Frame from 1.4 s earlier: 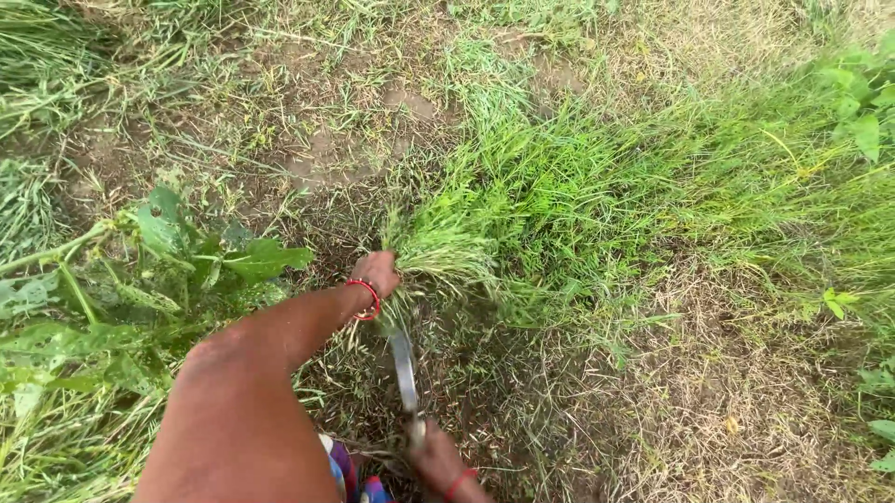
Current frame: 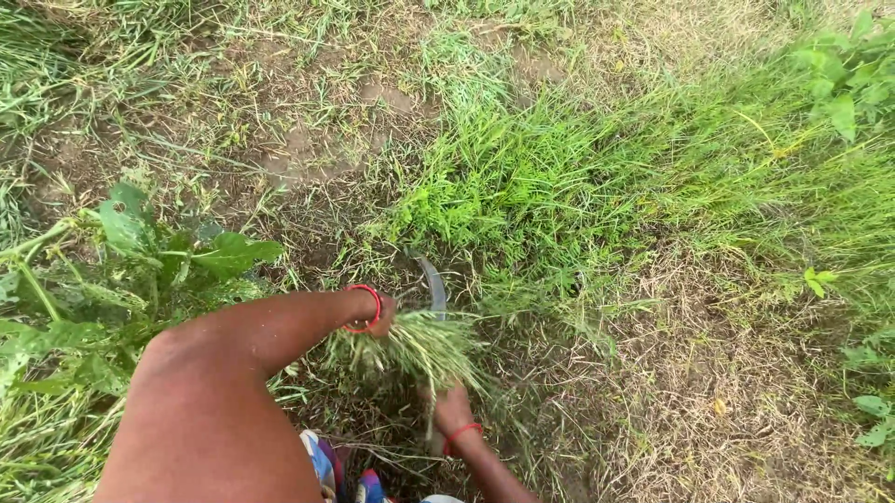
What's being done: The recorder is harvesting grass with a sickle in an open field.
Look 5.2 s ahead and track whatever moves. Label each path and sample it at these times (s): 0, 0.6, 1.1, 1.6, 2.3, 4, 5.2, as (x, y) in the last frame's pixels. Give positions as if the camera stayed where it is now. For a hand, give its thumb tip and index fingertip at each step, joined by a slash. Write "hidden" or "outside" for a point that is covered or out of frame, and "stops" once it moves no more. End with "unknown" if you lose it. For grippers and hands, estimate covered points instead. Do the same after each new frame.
curved metal sickle: (436, 328) (441, 302) (447, 370) (465, 334) (435, 379) (483, 407) hidden
bunch of cut grass: (417, 347) (477, 245) (510, 286) (448, 369) (510, 278) (489, 468) (570, 443)
left hand: (383, 333)/(378, 328) (430, 249)/(429, 242) (477, 311)/(479, 290) (424, 350)/(419, 345) (469, 299)/(472, 289) (470, 426)/(467, 418) (512, 417)/(509, 415)
right hand: (423, 391)/(425, 394) (433, 345)/(444, 330) (444, 423)/(452, 409) (454, 413)/(455, 408) (439, 434)/(448, 415) outside/(491, 498) unknown

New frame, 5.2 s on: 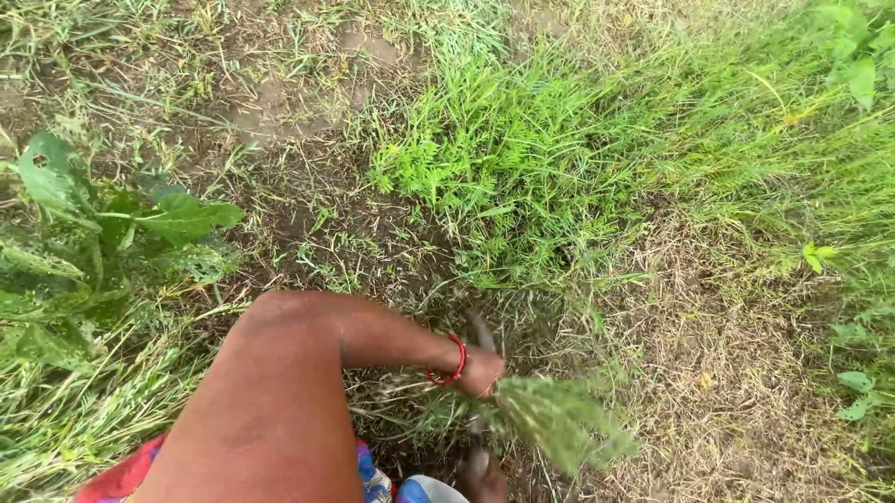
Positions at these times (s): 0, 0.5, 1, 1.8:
bunch of cut grass: (538, 412) (486, 363) (482, 338) (507, 450)
left hand: (481, 387)/(479, 385) (456, 342)/(470, 316) (458, 315)/(454, 306) (468, 413)/(468, 404)

